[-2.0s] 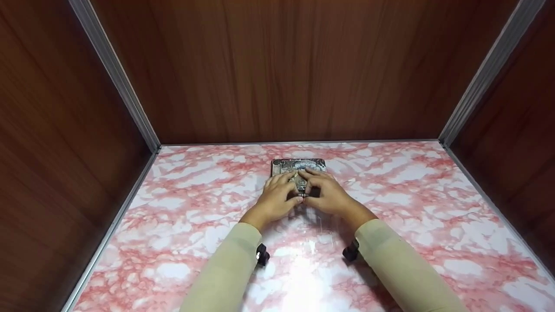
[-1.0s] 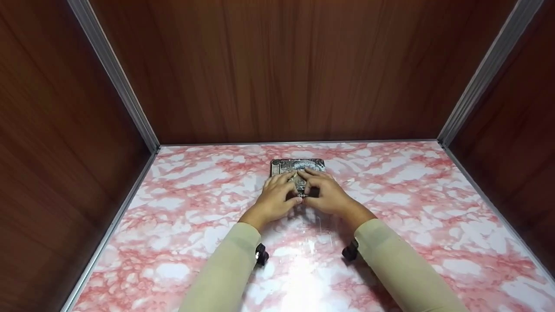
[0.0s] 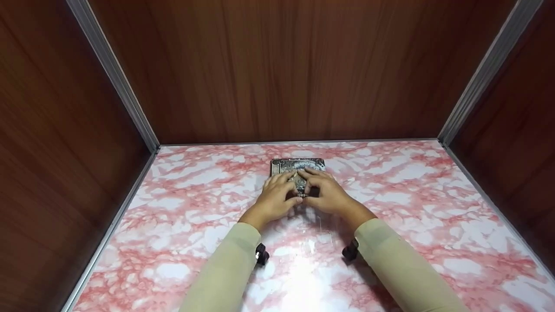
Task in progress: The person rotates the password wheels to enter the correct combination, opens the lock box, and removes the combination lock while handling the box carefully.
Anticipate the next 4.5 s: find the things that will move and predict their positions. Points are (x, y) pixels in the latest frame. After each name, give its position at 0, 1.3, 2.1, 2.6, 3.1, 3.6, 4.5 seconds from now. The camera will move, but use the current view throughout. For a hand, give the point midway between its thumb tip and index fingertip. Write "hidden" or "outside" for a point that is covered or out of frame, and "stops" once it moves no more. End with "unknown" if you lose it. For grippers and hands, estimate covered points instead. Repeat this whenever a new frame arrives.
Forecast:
small combination lock: (302, 195) (301, 195) (301, 193) (300, 194) (300, 195) (302, 196) (307, 207)
left hand: (303, 195) (301, 194) (301, 190) (301, 194) (300, 196) (302, 192) (310, 205)

